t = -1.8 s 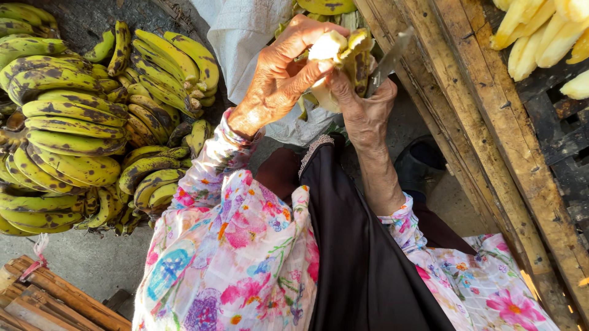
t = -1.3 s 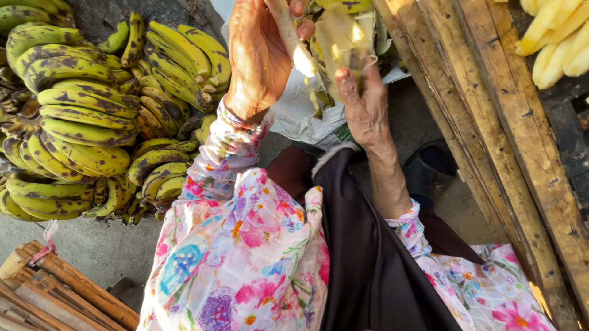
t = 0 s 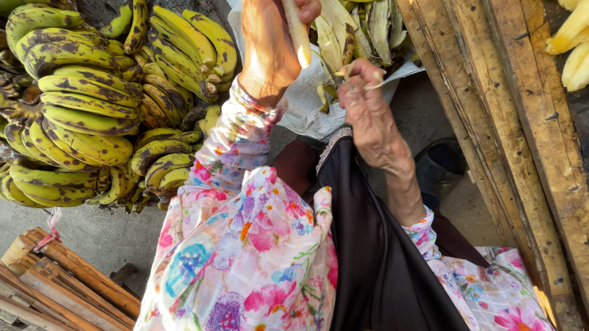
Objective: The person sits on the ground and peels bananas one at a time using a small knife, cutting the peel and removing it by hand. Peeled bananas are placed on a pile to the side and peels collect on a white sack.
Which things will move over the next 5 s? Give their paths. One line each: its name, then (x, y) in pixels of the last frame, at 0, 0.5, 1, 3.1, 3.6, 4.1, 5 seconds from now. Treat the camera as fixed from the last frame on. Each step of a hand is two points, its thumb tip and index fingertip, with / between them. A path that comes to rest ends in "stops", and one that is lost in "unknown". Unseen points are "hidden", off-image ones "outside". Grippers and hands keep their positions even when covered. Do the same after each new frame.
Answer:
small knife: (348, 74) (321, 82) (317, 67) (361, 47) (368, 70) (362, 74) (335, 70)
yellow banana: hidden (303, 35) (321, 47) hidden hidden hidden hidden
right hand: (351, 92)/(351, 72) (337, 101)/(340, 76) (337, 97)/(341, 75) (365, 78)/(382, 56) (372, 87)/(353, 96) (371, 81)/(344, 87) (343, 94)/(340, 67)

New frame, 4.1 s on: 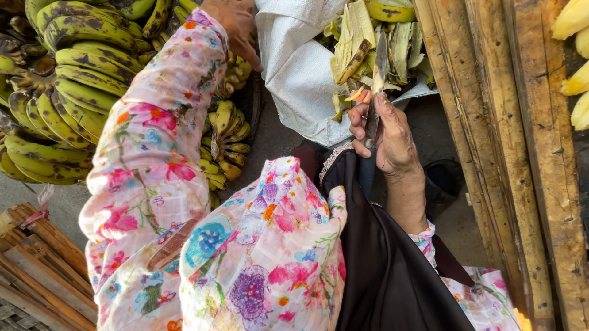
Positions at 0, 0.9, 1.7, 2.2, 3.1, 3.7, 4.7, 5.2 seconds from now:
small knife: (377, 87) (354, 80) (394, 76) (390, 78) (433, 95) (353, 78) (362, 85) (374, 104)
yellow banana: hidden hidden (341, 79) (350, 90) (265, 9) (323, 26) (327, 41) (356, 54)
right hand: (386, 95)/(358, 97) (360, 103)/(358, 78) (398, 101)/(385, 65) (389, 102)/(388, 74) (433, 103)/(423, 84) (365, 106)/(362, 76) (363, 103)/(379, 68) (365, 102)/(374, 77)

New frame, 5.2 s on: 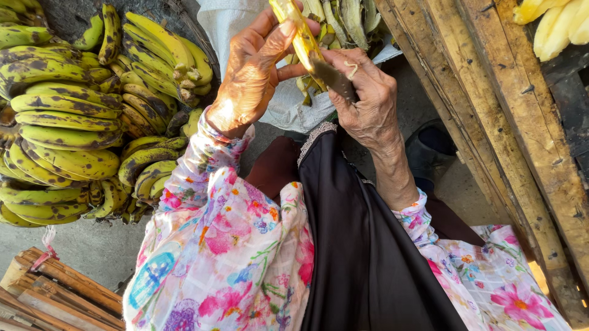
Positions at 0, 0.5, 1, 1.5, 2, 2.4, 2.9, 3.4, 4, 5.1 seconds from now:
small knife: (333, 79) (348, 76) (406, 50) (385, 57) (365, 65) (423, 64) (412, 50) (367, 66) (394, 48) (320, 44)
yellow banana: (298, 32) (306, 43) (312, 43) (327, 54) (326, 55) (335, 57) (316, 36) (303, 29) (285, 52) hidden
banana peel: hidden hidden (340, 67) (353, 74) (345, 79) (373, 62) (360, 49) (338, 50) (348, 45) (339, 22)
left hand: (286, 29)/(301, 9) (286, 35)/(314, 15) (319, 84)/(309, 23) (328, 76)/(333, 43) (323, 70)/(320, 30) (343, 76)/(337, 44) (320, 47)/(326, 25) (308, 44)/(307, 24) (243, 9)/(283, 17) unknown
right hand: (324, 79)/(324, 51) (339, 70)/(341, 67) (362, 61)/(354, 58) (328, 77)/(342, 60) (324, 90)/(340, 50) (358, 59)/(353, 47) (341, 64)/(351, 45) (324, 73)/(325, 68) (336, 67)/(341, 57) (329, 69)/(341, 42)

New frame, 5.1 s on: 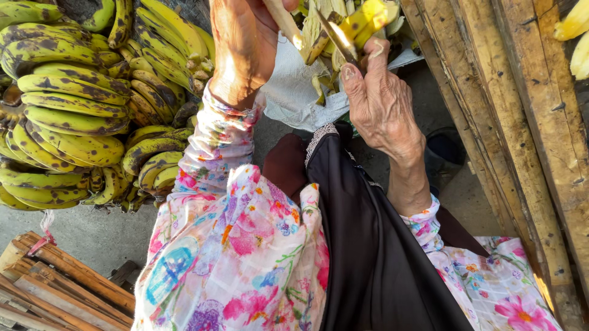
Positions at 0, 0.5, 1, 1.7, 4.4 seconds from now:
small knife: (341, 44) (328, 56) (318, 64) (309, 57) (350, 53)
yellow banana: hidden hidden (298, 26) (315, 50) hidden
yellow banana: (177, 24) (177, 24) (177, 24) (177, 24) (152, 44)
right hand: (348, 71)/(362, 44) (346, 80)/(350, 60) (337, 88)/(334, 63) (333, 86)/(340, 63) (360, 75)/(352, 53)

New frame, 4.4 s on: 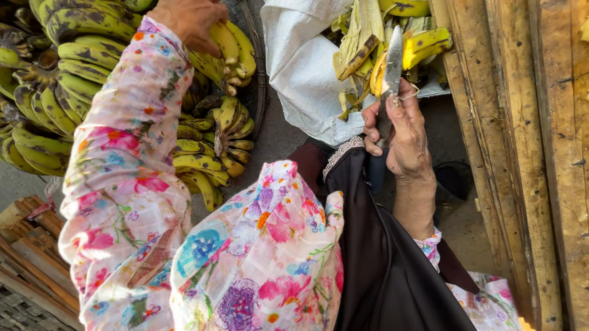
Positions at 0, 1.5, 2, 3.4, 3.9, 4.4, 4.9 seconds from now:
small knife: (390, 78) (373, 69) (376, 69) (384, 87) (415, 89) (436, 91) (404, 89)
yellow banana: (219, 39) (324, 53) (334, 67) (367, 75) (359, 81) (354, 70) (348, 58)
banana peel: hidden hidden hidden hidden (385, 92) (386, 88) (381, 80)
left hand: (231, 60)/(232, 14) (329, 43)/(323, 34) (334, 57)/(332, 50) (357, 77)/(364, 65) (352, 72)/(363, 72) (364, 94)/(367, 65) (358, 76)/(360, 38)
right hand: (396, 98)/(390, 78) (375, 108)/(398, 62) (376, 102)/(382, 76) (363, 98)/(370, 87) (378, 102)/(374, 90) (384, 99)/(387, 86) (364, 102)/(371, 92)

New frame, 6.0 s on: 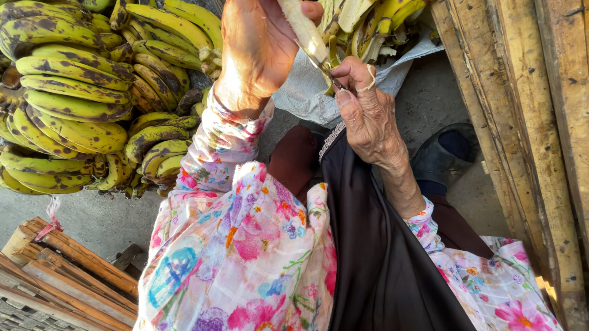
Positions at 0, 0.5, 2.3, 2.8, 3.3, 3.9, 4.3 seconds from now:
small knife: (322, 69) (316, 55) (388, 28) (415, 30) (386, 39) (345, 55) (341, 39)
yellow banana: (303, 28) (325, 49) hidden hidden hidden hidden hidden
yellow banana: (173, 22) (173, 22) (173, 22) (173, 22) (182, 19) (198, 13) outside
left hand: outside outside/(320, 9) unknown
right hand: (343, 93)/(342, 68) (339, 88)/(346, 67) (389, 66)/(410, 43) (391, 71)/(385, 56) (368, 70)/(361, 62) (359, 81)/(340, 53) (354, 79)/(337, 44)

